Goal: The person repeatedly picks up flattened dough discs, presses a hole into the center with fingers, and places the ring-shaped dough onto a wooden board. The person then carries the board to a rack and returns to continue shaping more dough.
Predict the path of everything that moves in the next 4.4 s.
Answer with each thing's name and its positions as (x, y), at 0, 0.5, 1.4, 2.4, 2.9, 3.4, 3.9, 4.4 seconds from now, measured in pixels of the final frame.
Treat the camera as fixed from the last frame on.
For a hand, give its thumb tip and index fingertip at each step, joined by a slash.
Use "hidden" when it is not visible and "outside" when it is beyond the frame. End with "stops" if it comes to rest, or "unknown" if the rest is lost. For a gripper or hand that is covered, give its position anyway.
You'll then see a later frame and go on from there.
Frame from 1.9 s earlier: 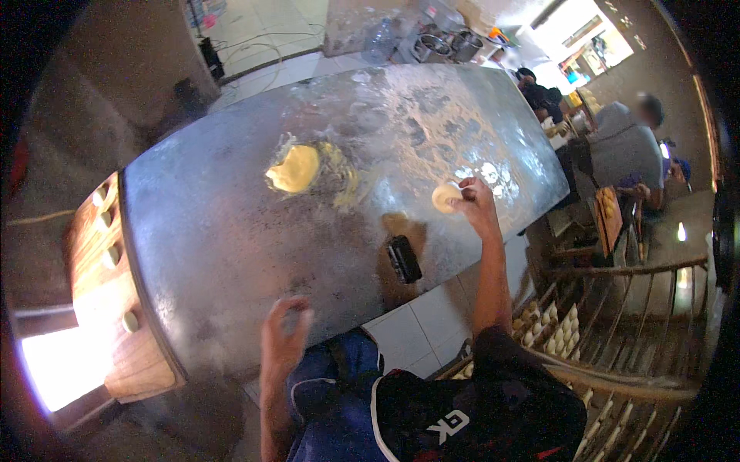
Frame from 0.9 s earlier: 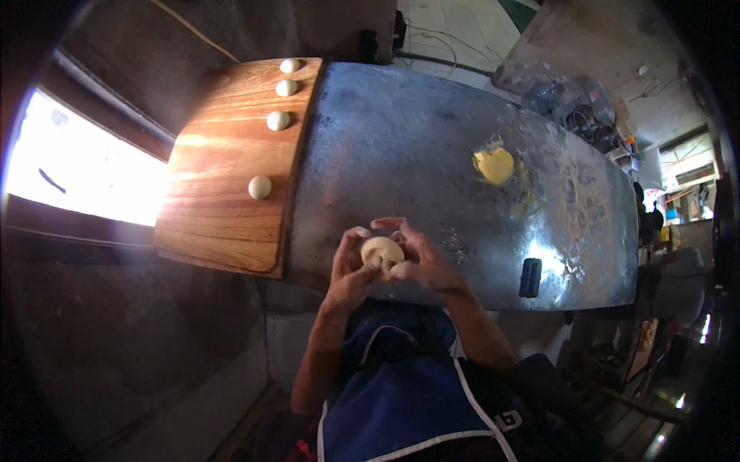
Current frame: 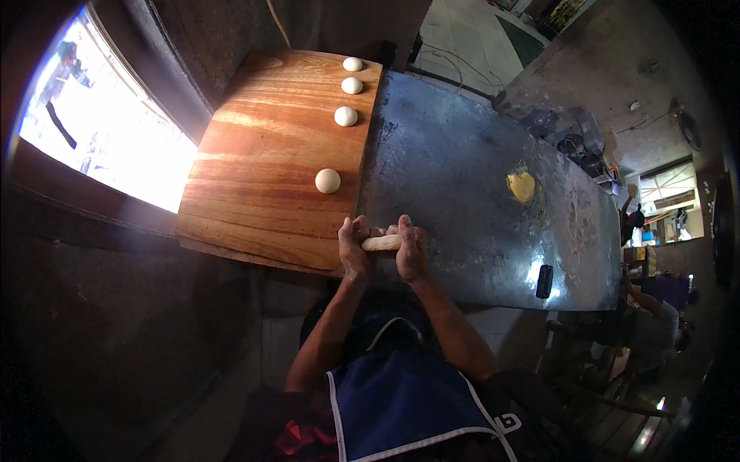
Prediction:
flattened dough piece: (382, 243) (374, 245) (342, 232) (313, 239) (267, 322) (287, 366) (426, 374) (517, 361)
round dough ball: (346, 115) (346, 115) (346, 115) (346, 115) (352, 96) hidden hidden hidden
round dough ball: (353, 64) (353, 64) (353, 64) (353, 64) (353, 64) (330, 96) hidden hidden
left hand: (349, 220)/(369, 234) (339, 225)/(356, 238) (298, 216)/(314, 230) (312, 241)/(306, 242) (263, 324)/(255, 325) (282, 357)/(278, 355) (403, 294)/(401, 288) (527, 351)/(519, 342)
right hand: (401, 215)/(384, 243) (390, 222)/(372, 246) (341, 243)/(344, 238) (314, 178)/(323, 163) (340, 97)/(351, 88) (313, 107)/(328, 99) (427, 303)/(449, 277) (551, 368)/(545, 353)

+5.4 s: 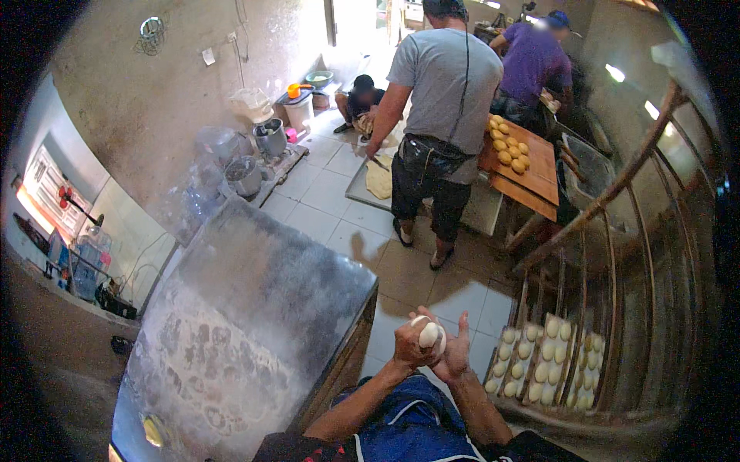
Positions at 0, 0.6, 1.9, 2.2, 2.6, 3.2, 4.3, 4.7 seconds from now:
flattened dough piece: (429, 335) (409, 211) hidden (351, 156) (346, 130) hidden hidden hidden
left hand: (441, 337)/(431, 329) (393, 187)/(376, 179) (296, 133)/(288, 137) (278, 142)/(267, 141) (287, 120)/(288, 119) (212, 163)/(213, 168) (130, 240)/(130, 242) (105, 291)/(107, 292)
right hand: (470, 315)/(418, 315) (404, 186)/(394, 194) (294, 129)/(293, 139) (351, 150)/(359, 153) (345, 142)/(353, 145) (208, 132)/(206, 135) (138, 195)/(137, 196) (139, 226)/(142, 226)

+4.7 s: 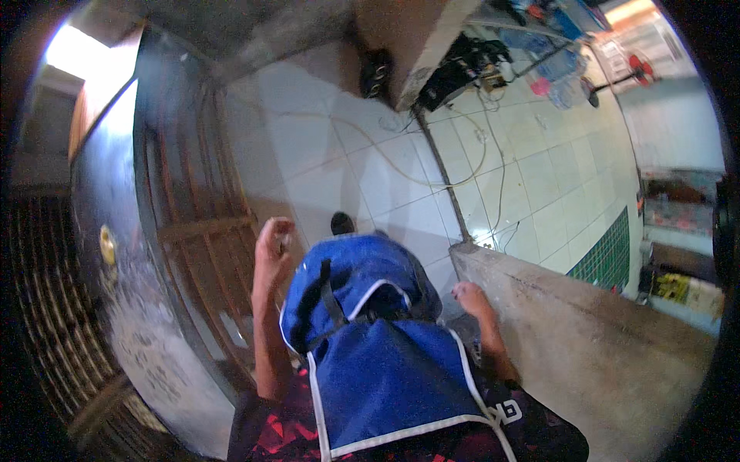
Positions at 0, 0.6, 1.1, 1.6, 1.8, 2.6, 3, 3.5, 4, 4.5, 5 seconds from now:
left hand: (295, 234)/(292, 237) (317, 196)/(316, 194) (367, 171)/(365, 181) (367, 180)/(368, 193) (354, 181)/(357, 201) (379, 166)/(368, 185) (382, 163)/(372, 181) (368, 117)/(361, 121) (371, 104)/(369, 117) (331, 209)/(334, 216) (330, 244)/(333, 244)
right hand: (454, 294)/(454, 292) (425, 137)/(424, 139) (356, 136)/(347, 144) (355, 155)/(346, 167) (313, 115)/(309, 115) (359, 78)/(356, 78) (365, 120)/(360, 118) (379, 87)/(379, 83) (385, 76)/(383, 75) (321, 120)/(314, 125) (342, 226)/(336, 235)

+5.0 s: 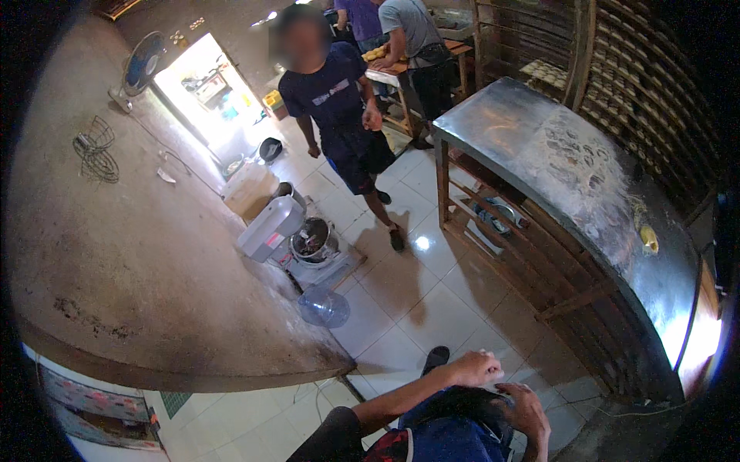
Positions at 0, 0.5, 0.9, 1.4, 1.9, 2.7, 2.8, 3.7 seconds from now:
left hand: (497, 375)/(492, 372) (484, 389)/(481, 385) (483, 384)/(481, 381) (485, 392)/(490, 387) (507, 390)/(504, 382) (461, 411)/(470, 400) (456, 412)/(466, 401) (473, 400)/(469, 402)
right hand: (499, 400)/(499, 389) (515, 431)/(515, 423) (521, 407)/(521, 403) (466, 404)/(465, 389) (502, 441)/(502, 438) (493, 450)/(500, 448) (485, 453)/(497, 446) (470, 447)/(474, 441)

